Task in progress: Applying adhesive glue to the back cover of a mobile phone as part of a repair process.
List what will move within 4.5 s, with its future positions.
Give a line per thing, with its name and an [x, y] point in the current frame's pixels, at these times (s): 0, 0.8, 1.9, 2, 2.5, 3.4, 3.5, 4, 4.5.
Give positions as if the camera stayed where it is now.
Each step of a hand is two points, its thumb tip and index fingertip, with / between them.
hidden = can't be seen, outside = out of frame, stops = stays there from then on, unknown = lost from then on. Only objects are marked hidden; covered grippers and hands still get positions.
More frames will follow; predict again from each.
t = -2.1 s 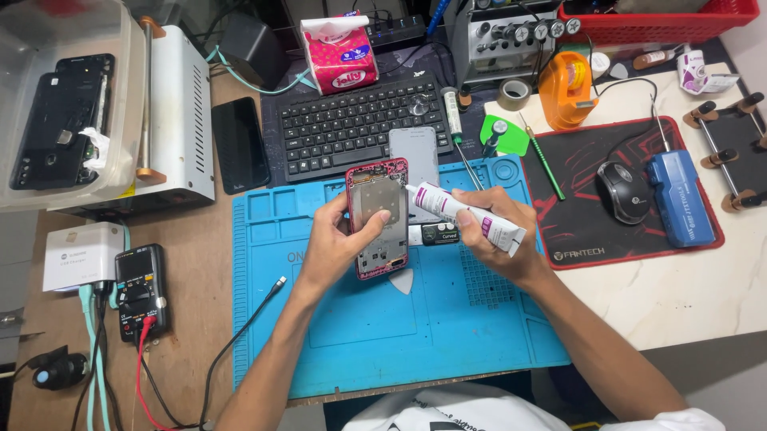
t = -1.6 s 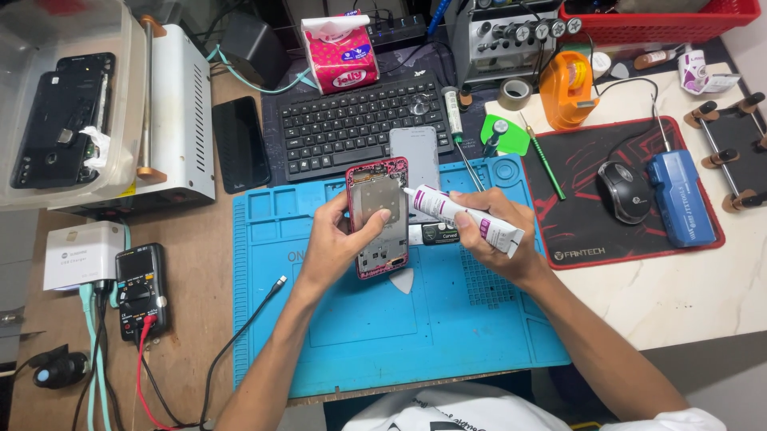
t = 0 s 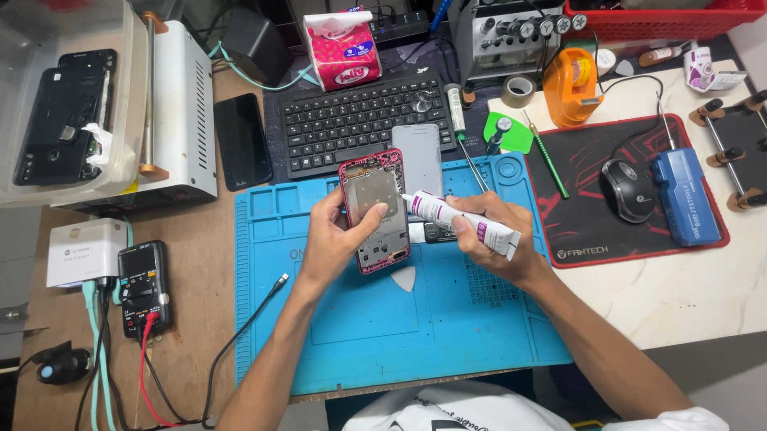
pink phone frame: [375, 212] [372, 210] [368, 206] [369, 206] [366, 201] [355, 187] [361, 190] stops
left hand: [391, 206]/[386, 196] [390, 205]/[384, 189] [381, 200]/[376, 186] [383, 200]/[376, 185] [379, 194]/[371, 181] [374, 190]/[354, 171] [382, 197]/[363, 177] [387, 201]/[372, 182] [385, 199]/[371, 182]
right hand: [457, 213]/[453, 212] [453, 216]/[452, 215] [451, 218]/[449, 215] [449, 219]/[448, 218] [456, 215]/[453, 210] [438, 219]/[439, 202] [444, 217]/[443, 201] [444, 216]/[444, 208] [445, 216]/[445, 210]

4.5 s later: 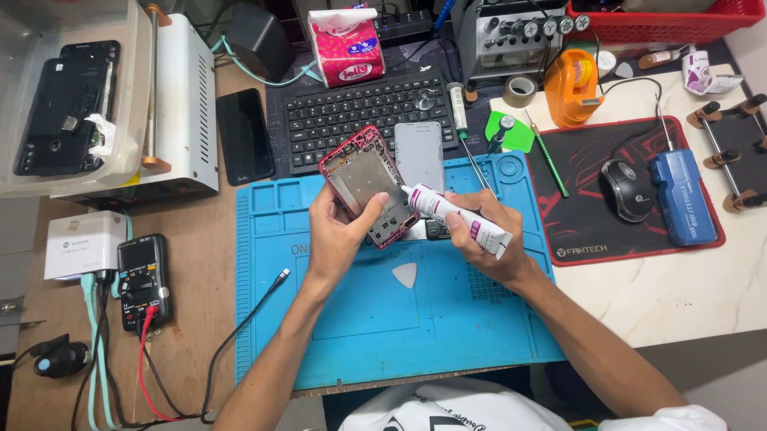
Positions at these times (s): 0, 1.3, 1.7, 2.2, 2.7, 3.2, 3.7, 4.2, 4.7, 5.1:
pink phone frame: [369, 187] [365, 186] [362, 184] [361, 183] [356, 181] [350, 179] [349, 179] stops
left hand: [390, 194]/[375, 177] [387, 194]/[372, 176] [383, 192]/[366, 172] [382, 192]/[363, 171] [379, 189]/[358, 167] [371, 187]/[347, 164] [369, 186]/[347, 165] [366, 185]/[342, 164] [365, 185]/[342, 164] [355, 175]/[336, 155]

